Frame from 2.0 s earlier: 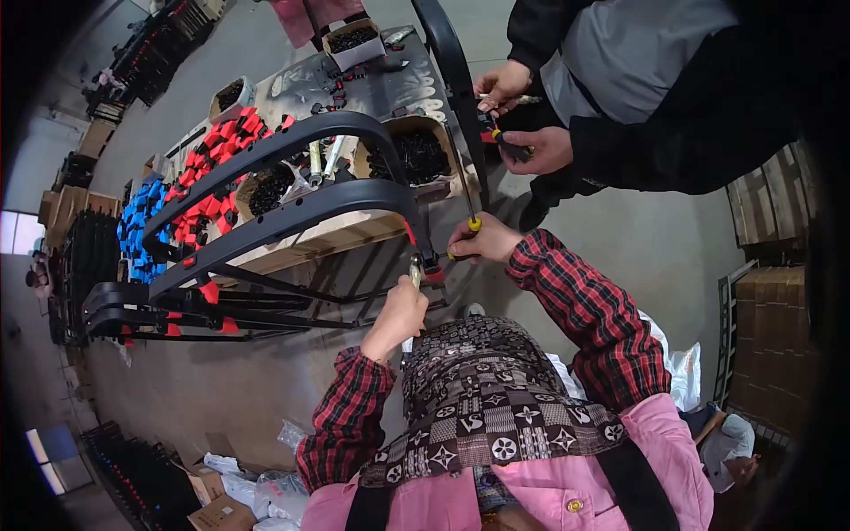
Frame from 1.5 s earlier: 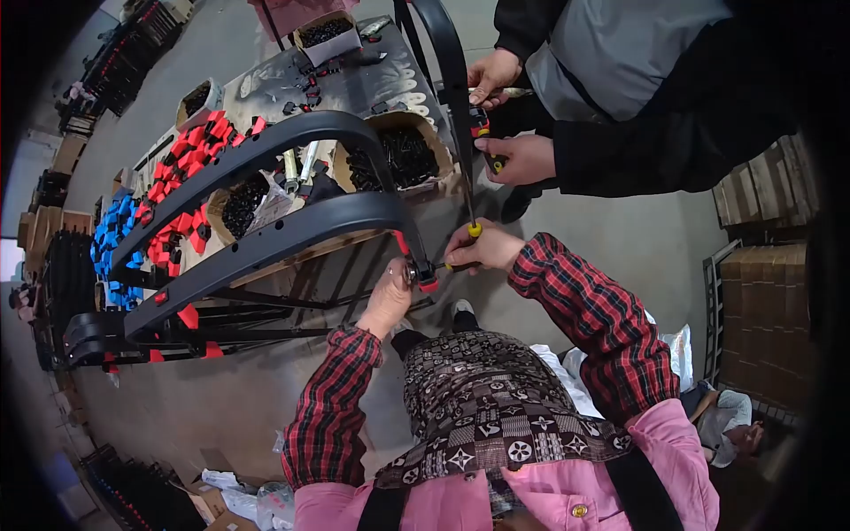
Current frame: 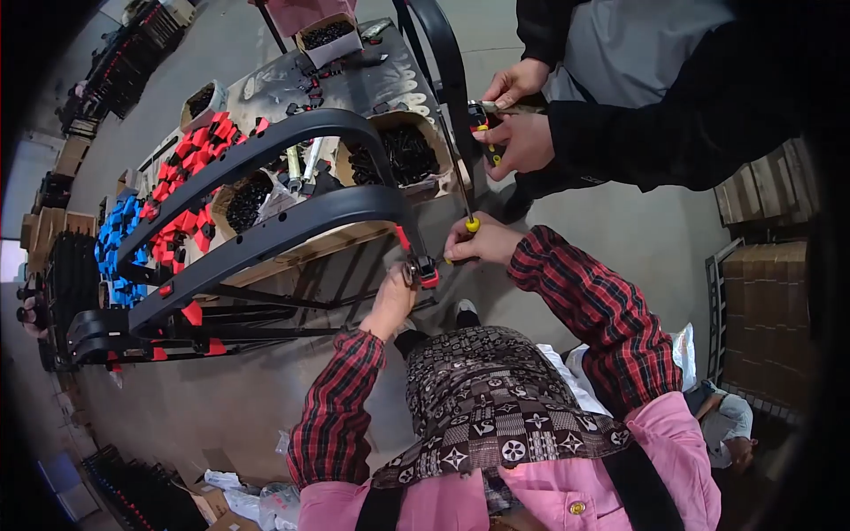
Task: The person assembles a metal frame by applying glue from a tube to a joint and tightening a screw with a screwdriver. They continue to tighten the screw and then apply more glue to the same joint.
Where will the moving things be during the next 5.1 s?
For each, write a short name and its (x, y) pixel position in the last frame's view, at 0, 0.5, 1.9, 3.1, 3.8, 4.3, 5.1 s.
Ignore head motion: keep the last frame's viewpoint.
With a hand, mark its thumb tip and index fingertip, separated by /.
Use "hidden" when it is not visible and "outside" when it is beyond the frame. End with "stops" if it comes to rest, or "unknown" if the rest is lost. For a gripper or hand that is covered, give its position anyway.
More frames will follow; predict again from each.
ratchet wrench with pale tube-like handle: (405, 275) (399, 302) (411, 308) (405, 267) (408, 315) (406, 275) (405, 312)
left hand: (411, 282)/(403, 266) (413, 305)/(412, 299) (423, 311)/(421, 305) (400, 260)/(401, 246) (420, 308)/(418, 311) (420, 280)/(411, 268) (416, 306)/(414, 303)

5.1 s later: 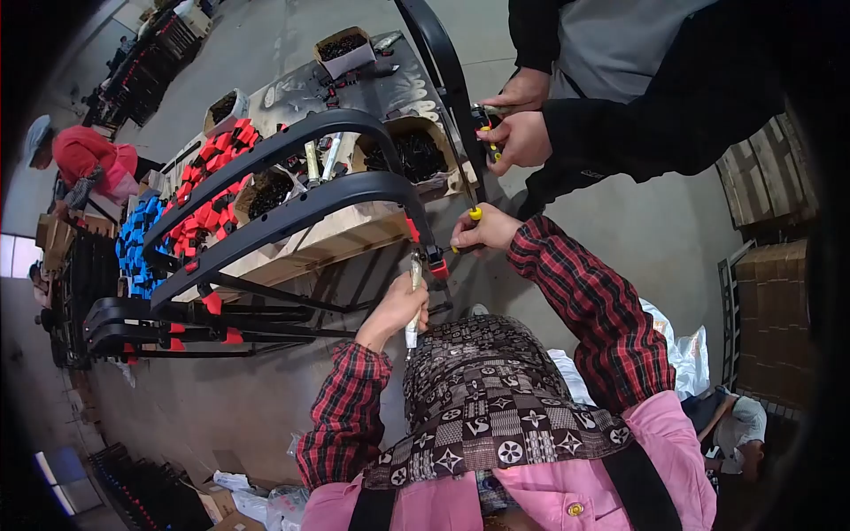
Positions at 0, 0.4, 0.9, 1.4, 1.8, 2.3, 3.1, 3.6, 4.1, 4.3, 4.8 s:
ratchet wrench with pale tube-like handle: (414, 297) (421, 291) (418, 260) (416, 296) (423, 292) (420, 262) (425, 294) (420, 265) (419, 272) (426, 290) (426, 299)
left hand: (425, 291)/(423, 289) (435, 291)/(432, 287) (418, 263)/(417, 248) (427, 292)/(425, 287) (433, 290)/(431, 288) (418, 258)/(417, 241) (433, 289)/(431, 292) (427, 273)/(421, 255) (430, 282)/(424, 266) (434, 290)/(433, 283) (429, 288)/(437, 286)

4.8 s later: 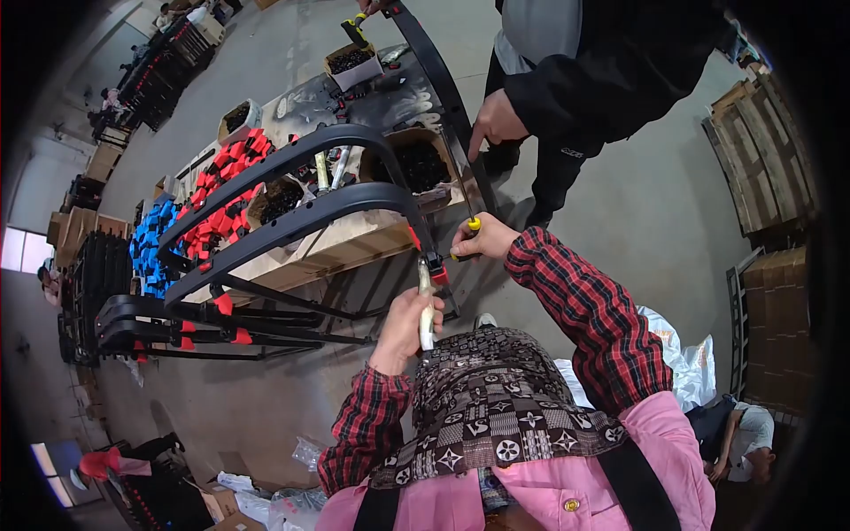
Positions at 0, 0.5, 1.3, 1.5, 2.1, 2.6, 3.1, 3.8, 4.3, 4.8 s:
ratchet wrench with pale tube-like handle: (425, 303) (427, 303) (428, 308) (416, 309) (407, 284) (406, 277) (404, 268) (414, 309) (409, 309) (423, 301)
left hand: (428, 293)/(436, 291) (412, 281)/(430, 289) (420, 289)/(430, 290) (422, 289)/(426, 296) (415, 258)/(416, 273) (425, 266)/(421, 262) (421, 259)/(421, 265) (414, 282)/(424, 293) (417, 276)/(424, 290) (430, 284)/(431, 293)

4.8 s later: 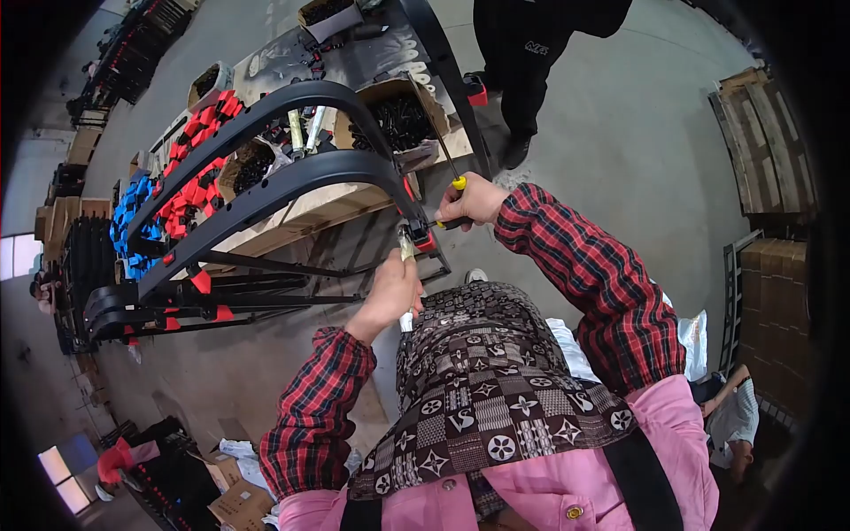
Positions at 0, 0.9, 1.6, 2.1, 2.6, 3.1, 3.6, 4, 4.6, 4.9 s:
ratchet wrench with pale tube-like handle: (406, 276) (389, 231) (395, 282) (401, 256) (401, 243) (402, 276) (406, 253) (406, 236) (407, 272) (410, 261)
yellow and black screwdriver: (458, 181) (461, 182) (459, 180) (468, 203) (469, 198) (465, 193) (466, 195) (468, 194) (463, 191) (462, 191)
left hand: (414, 258)/(414, 266) (386, 230)/(385, 213) (406, 268)/(408, 268) (411, 271)/(404, 265) (402, 248)/(394, 234) (412, 272)/(411, 268) (417, 265)/(404, 257) (411, 237)/(408, 218) (415, 272)/(411, 269) (419, 269)/(409, 263)

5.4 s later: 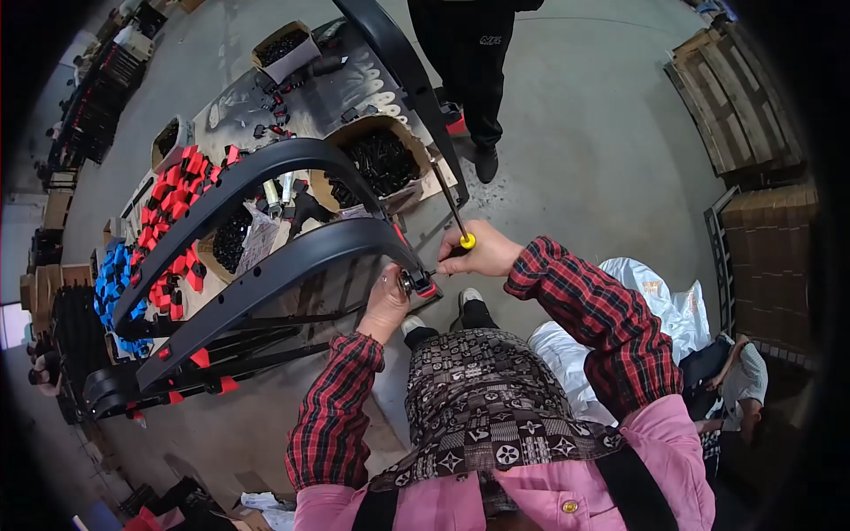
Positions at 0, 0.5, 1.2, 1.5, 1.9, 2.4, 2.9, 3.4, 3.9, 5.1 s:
ratchet wrench with pale tube-like handle: (402, 281) (409, 322) (409, 303) (407, 290) (404, 285) (416, 327) (415, 319) (410, 297) stops
left hand: (405, 278)/(401, 263) (420, 326)/(416, 315) (423, 320)/(408, 315) (416, 297)/(405, 280) (404, 287)/(401, 276) (424, 325)/(421, 319) (423, 325)/(420, 317) (420, 307)/(403, 299) (423, 304)/(413, 282) (421, 305)/(416, 302)

